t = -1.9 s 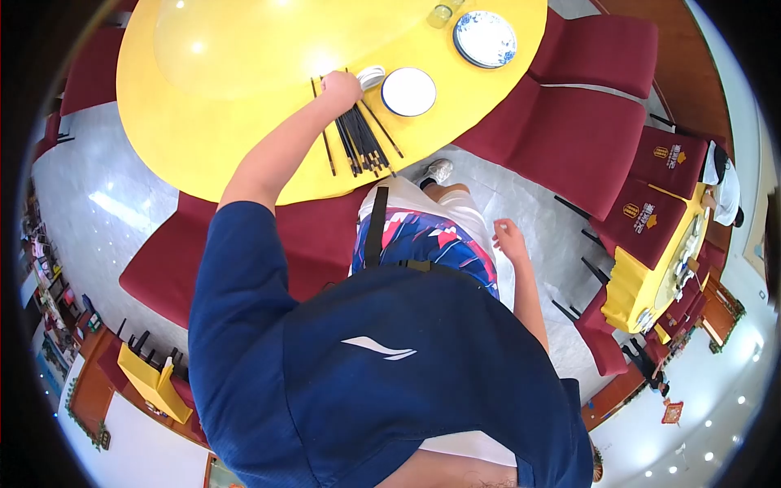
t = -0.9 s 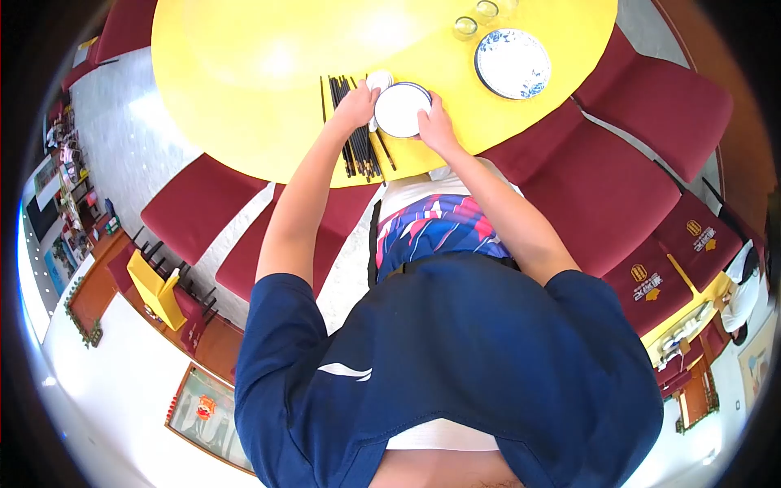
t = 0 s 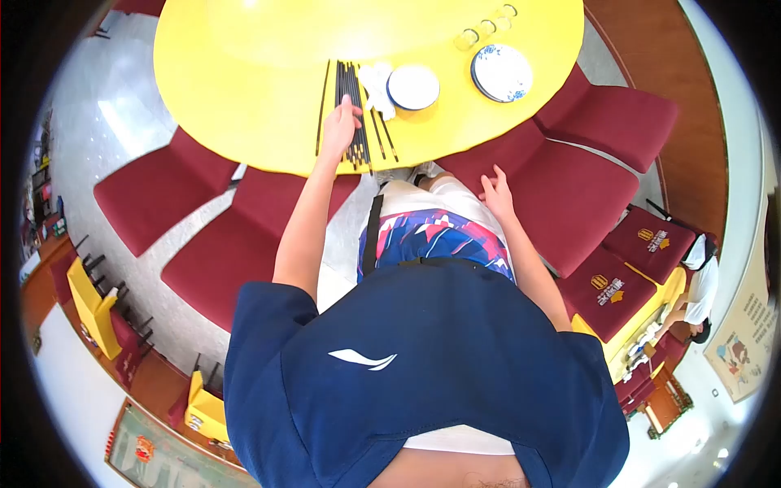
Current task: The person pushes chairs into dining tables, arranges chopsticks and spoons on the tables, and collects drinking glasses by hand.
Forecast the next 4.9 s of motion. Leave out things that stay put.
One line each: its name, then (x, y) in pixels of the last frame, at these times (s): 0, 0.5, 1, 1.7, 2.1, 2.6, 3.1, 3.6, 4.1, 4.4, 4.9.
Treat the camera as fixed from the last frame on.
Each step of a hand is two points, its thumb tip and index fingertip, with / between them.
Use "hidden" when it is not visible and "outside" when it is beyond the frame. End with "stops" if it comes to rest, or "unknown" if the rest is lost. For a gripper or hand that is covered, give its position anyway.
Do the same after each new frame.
left hand: (350, 98)/(358, 117) (364, 321)/(371, 321) (416, 361)/(419, 357) (389, 404)/(389, 400) (357, 427)/(357, 423) (358, 425)/(356, 421) (336, 435)/(338, 434) (301, 456)/(302, 455) (315, 448)/(314, 446) (314, 451)/(313, 449) (275, 474)/(272, 470)
right hand: (483, 176)/(494, 164) (465, 212)/(466, 212) (404, 263)/(406, 260) (330, 370)/(335, 366) (308, 370)/(311, 367) (287, 432)/(289, 430) (283, 432)/(284, 430) (276, 423)/(277, 421) (254, 448)/(255, 446) stops

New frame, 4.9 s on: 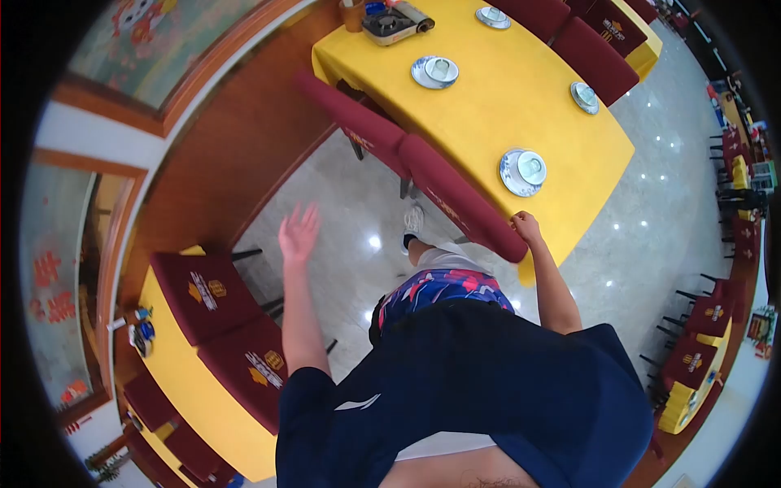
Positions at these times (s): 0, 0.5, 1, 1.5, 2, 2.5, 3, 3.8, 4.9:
clear drinking glass with dark base: (439, 68) (439, 68) (441, 68) (407, 21) (392, 46) (429, 81) (447, 101) (437, 163) (608, 305)
clear greenish drinking glass: (530, 166) (530, 166) (530, 166) (530, 166) (530, 166) (535, 166) (537, 161) (464, 163) (609, 304)
left hand: (287, 214)/(303, 202) (364, 80)/(400, 75) (375, 40)/(395, 42) (391, 37)/(412, 42) (394, 38)/(420, 44) (431, 68)/(440, 78) (442, 85)/(478, 98) (449, 153)/(463, 165) (621, 314)/(625, 307)
right hand: (513, 216)/(513, 218) (445, 97)/(447, 92) (439, 68)/(445, 58) (403, 22)/(406, 12) (386, 42)/(393, 30) (527, 151)/(540, 140) (534, 146)/(541, 139) (461, 155)/(459, 124) (630, 321)/(642, 304)

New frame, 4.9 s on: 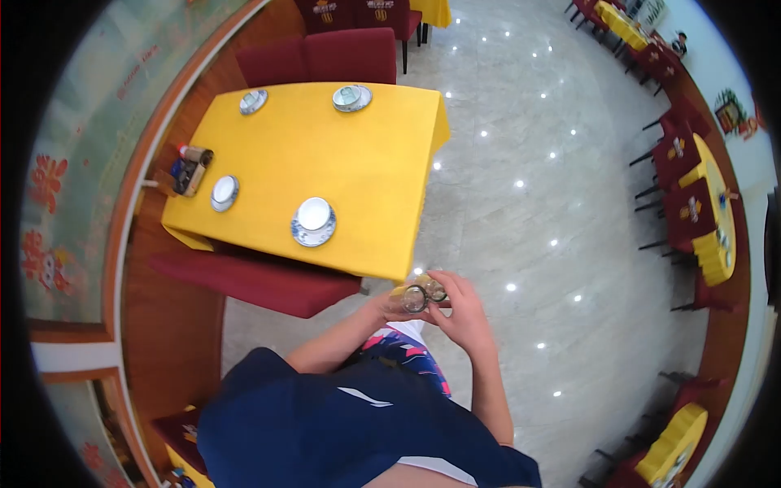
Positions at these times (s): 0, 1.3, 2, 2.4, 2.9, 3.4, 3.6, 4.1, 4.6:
clear drinking glass with dark base: (411, 299) (405, 121) (457, 72) (482, 42) (431, 4) (394, 0) (366, 2) (331, 24) (318, 22)
clear greenish drinking glass: (433, 289) (397, 110) (443, 64) (469, 33) (418, 1) outside (356, 0) (319, 27) (311, 26)
clear drinking glass: (350, 95) (350, 93) (423, 50) (456, 31) (425, 5) (391, 2) (364, 5) (326, 32) (313, 39)
left hand: (426, 300)/(446, 282) (398, 119)/(389, 112) (451, 67)/(434, 66) (477, 38)/(459, 33) outside/(416, 4) outside/(381, 3) outside/(352, 5) (328, 24)/(321, 29) (315, 20)/(312, 33)
right hand: (433, 306)/(433, 275) (346, 91)/(333, 85) (430, 35)/(418, 37) (466, 21)/(457, 24) outside outside outside (274, 40)/(265, 44) (251, 98)/(246, 107)

